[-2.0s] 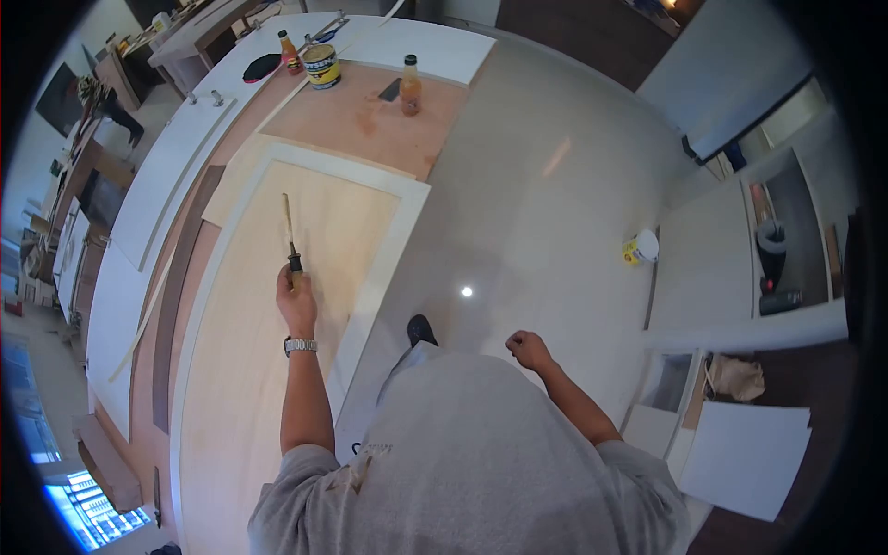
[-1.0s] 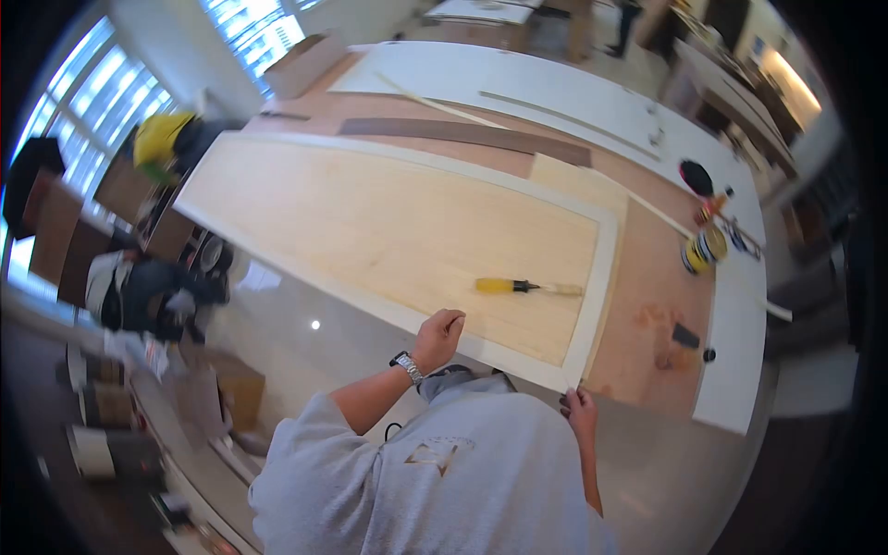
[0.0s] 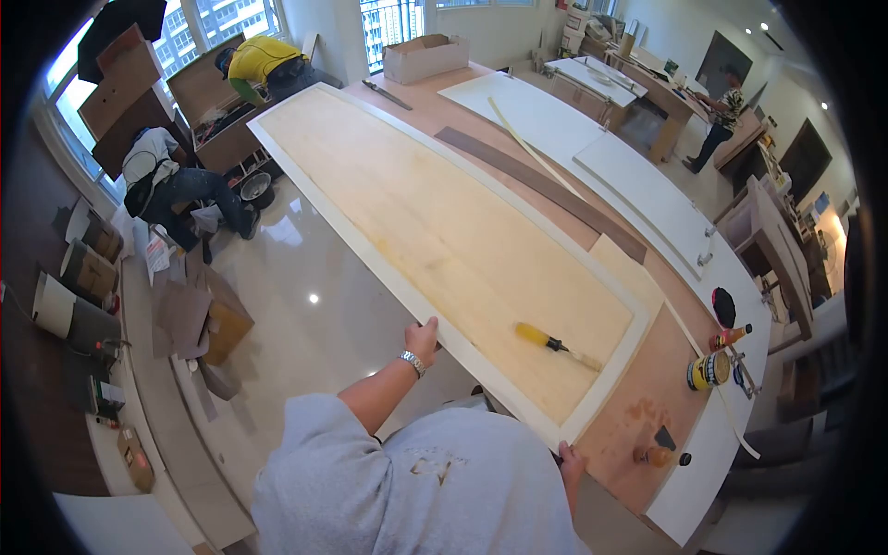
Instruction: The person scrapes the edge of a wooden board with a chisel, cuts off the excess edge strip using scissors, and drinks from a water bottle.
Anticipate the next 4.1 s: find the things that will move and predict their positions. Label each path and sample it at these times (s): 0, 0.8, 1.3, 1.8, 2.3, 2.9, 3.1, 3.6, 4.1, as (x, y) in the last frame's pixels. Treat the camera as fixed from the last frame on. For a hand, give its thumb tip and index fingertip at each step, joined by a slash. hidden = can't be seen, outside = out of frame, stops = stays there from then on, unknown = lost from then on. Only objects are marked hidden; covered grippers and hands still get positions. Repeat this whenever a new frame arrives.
white-edged wooden board: (444, 243) (476, 271) (502, 300) (512, 300) (513, 290) (510, 289) (489, 284) stops
left hand: (435, 316)/(435, 321) (443, 335)/(444, 340) (449, 344)/(451, 349) (451, 343)/(454, 346) (462, 356)/(457, 359) (462, 357)/(457, 361) (445, 359)/(430, 349) (591, 413)/(597, 387) (595, 415)/(593, 393)
right hand: (563, 442)/(560, 441) (568, 454)/(564, 456) (575, 467)/(570, 468) (566, 489)/(574, 474) (577, 487)/(579, 488) (581, 489)/(582, 489) (631, 498)/(625, 502) (723, 428)/(724, 425) (733, 366)/(740, 362)

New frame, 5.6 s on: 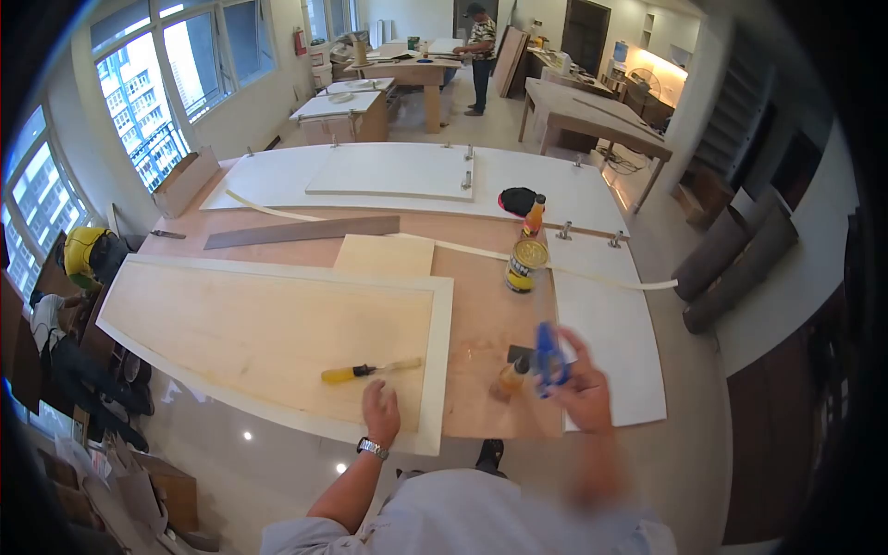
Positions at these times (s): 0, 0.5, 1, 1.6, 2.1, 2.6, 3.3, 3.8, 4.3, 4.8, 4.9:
blue-handled scissors: (547, 358) (412, 443) (469, 455) (447, 468) (448, 453) (446, 449) (445, 443) (445, 441) (445, 439) (448, 451) (454, 461)
left hand: (392, 393)/(384, 382) (428, 441)/(426, 423) (447, 442)/(450, 415) (379, 325)/(375, 304) stops
right hand: (549, 389)/(552, 378) (438, 472)/(431, 449) (465, 482)/(459, 461) (442, 473)/(442, 497) (437, 455)/(436, 479) (434, 451)/(434, 475) (435, 440)/(431, 470) (435, 436)/(433, 470) (433, 435)/(435, 468) (435, 450)/(438, 477) (441, 463)/(444, 487)

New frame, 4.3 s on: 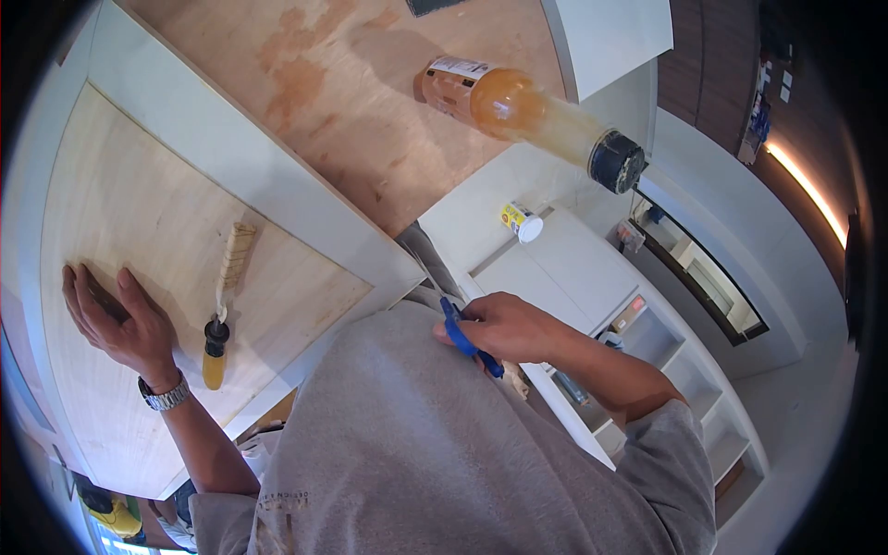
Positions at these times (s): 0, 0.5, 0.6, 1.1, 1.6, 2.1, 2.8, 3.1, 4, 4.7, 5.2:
blue-handled scissors: (452, 312) (466, 313) (481, 312) (458, 310) (461, 306) (456, 306) (457, 305) (456, 306) (433, 240) (392, 139) (392, 139)
right hand: (435, 331)/(475, 351) (459, 342)/(479, 341) (479, 343)/(491, 336) (460, 337)/(471, 346) (454, 322)/(474, 346) (449, 322)/(467, 341) (448, 322)/(468, 340) (447, 328)/(469, 341) (471, 298)/(460, 258) (443, 283)/(426, 258) (451, 294)/(431, 269)

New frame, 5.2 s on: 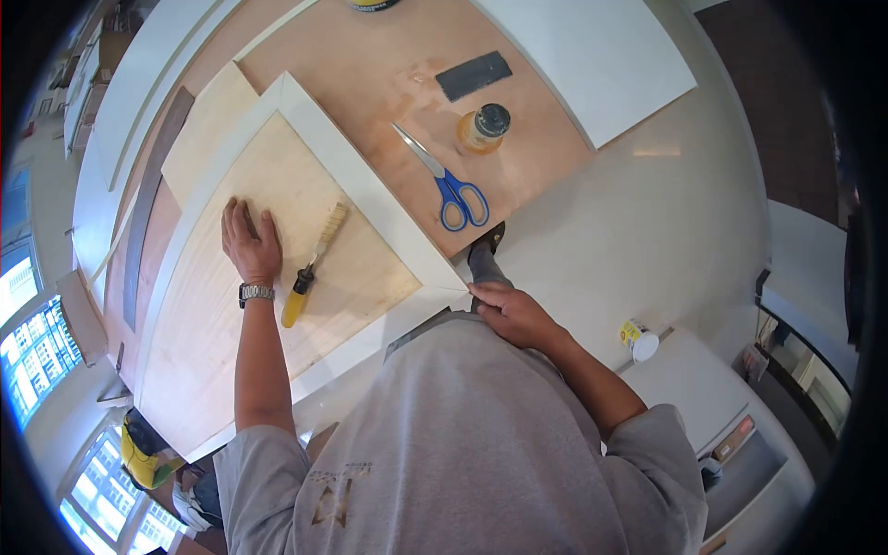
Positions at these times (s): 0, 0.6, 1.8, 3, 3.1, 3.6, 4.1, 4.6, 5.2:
blue-handled scissors: (444, 180) (447, 186) (561, 135) (517, 113) stops
left hand: (265, 215)/(242, 201) (261, 219)/(238, 206) (318, 340)/(311, 326) (497, 419)/(497, 416) (514, 422)/(516, 421) (543, 417)/(543, 413) (649, 394)/(650, 393) (657, 413)/(655, 412) (656, 524)/(669, 524)
right hand: (484, 307)/(472, 285) (458, 222)/(475, 186) (578, 166)/(575, 147) (604, 240)/(597, 231) (643, 245)/(638, 237) (600, 250)/(601, 249) (603, 272)/(604, 270) (579, 341)/(579, 338) (628, 376)/(629, 366)

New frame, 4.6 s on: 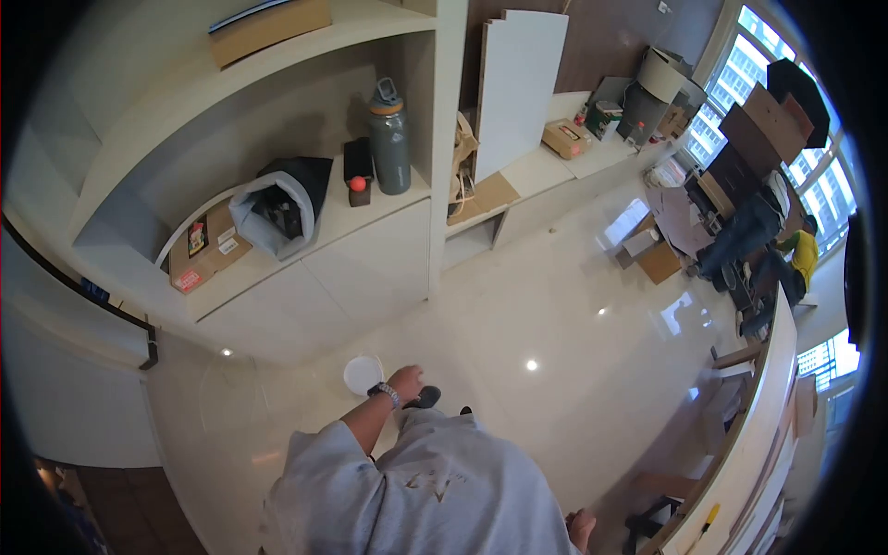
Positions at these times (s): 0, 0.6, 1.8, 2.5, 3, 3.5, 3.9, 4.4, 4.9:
gray metal water bottle: (391, 150) (392, 148) (573, 437) (611, 493) (661, 461) (685, 446) (674, 457) (669, 458) (708, 464)
gray bottle lid with orange ring: (386, 99) (389, 99) (637, 462) outside (737, 482) (763, 444) (768, 454) (768, 455) (758, 471)
left hand: (422, 382)/(419, 376) (405, 145)/(359, 120) (558, 455)/(595, 417) (631, 467)/(615, 487) (668, 439)/(662, 454) (690, 435)/(684, 449) (701, 418)/(694, 437) (700, 423)/(688, 442) (709, 460)/(726, 452)
right hand: (579, 511)/(576, 510) (523, 480)/(522, 490) (608, 445)/(639, 440) (663, 543)/(667, 548) (718, 471)/(729, 477) (737, 446)/(753, 441) (743, 465)/(757, 466) (740, 466)/(759, 462) (742, 463)/(745, 475)

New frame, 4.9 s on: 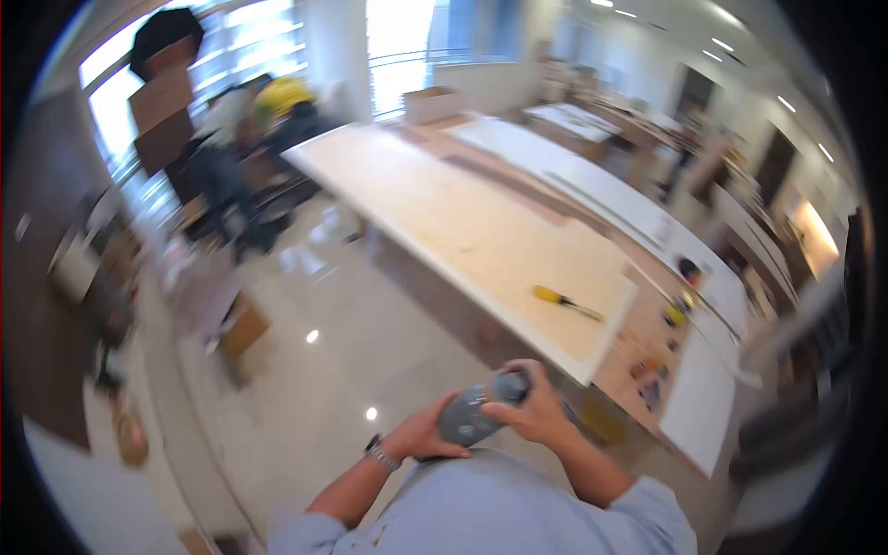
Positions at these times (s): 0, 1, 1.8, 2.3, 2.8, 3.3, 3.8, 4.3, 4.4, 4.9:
gray metal water bottle: (473, 412) (515, 408) (693, 352) (737, 345) (760, 324) (772, 310) (779, 300) (784, 298) stops
gray bottle lid with orange ring: (512, 386) (572, 400) hidden hidden hidden hidden hidden hidden hidden hidden
left hand: (465, 454)/(460, 394) (512, 440)/(513, 386) (676, 364)/(708, 300) (724, 343)/(748, 293) (742, 324)/(768, 278) (754, 305)/(783, 265) (759, 294)/(789, 255) (762, 289)/(795, 251) (762, 289)/(796, 251) (765, 296)/(801, 258)
right hand: (483, 411)/(509, 371) (560, 428)/(576, 376) (584, 486)/(593, 486) (603, 496)/(602, 505) (593, 497)/(593, 508) (589, 495)/(590, 505) (584, 495)/(586, 505) stops

